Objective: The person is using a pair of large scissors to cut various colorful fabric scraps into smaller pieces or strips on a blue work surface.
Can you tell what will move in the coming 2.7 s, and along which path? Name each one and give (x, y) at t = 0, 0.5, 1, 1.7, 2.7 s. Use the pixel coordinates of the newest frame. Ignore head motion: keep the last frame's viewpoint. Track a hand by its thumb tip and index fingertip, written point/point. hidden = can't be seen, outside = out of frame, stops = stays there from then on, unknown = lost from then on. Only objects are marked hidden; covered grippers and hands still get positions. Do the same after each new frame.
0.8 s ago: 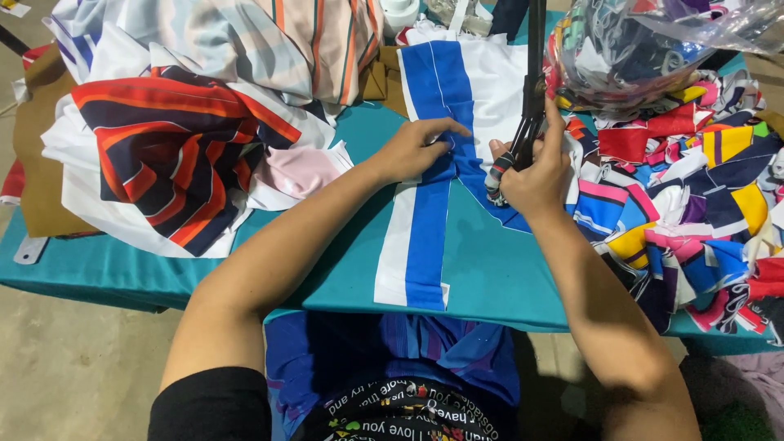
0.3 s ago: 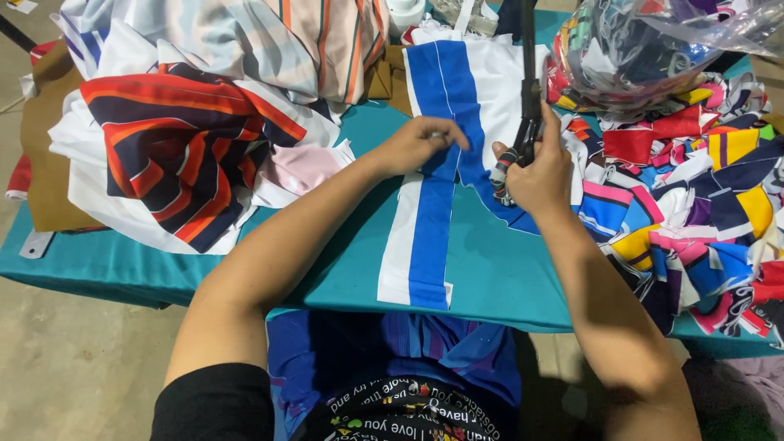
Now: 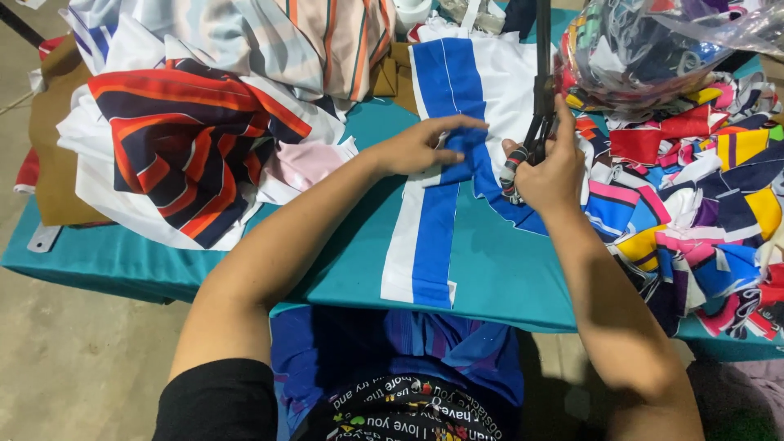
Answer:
large black scissors: (541, 96) (532, 100) (540, 100) (523, 96) (520, 139)
left hand: (458, 150)/(485, 121) (442, 102)/(445, 84) (452, 134)/(477, 137) (451, 140)/(468, 142) (444, 142)/(469, 132)
right hand: (507, 143)/(555, 98) (492, 152)/(540, 108) (503, 147)/(546, 109) (498, 154)/(541, 111) (539, 148)/(500, 151)

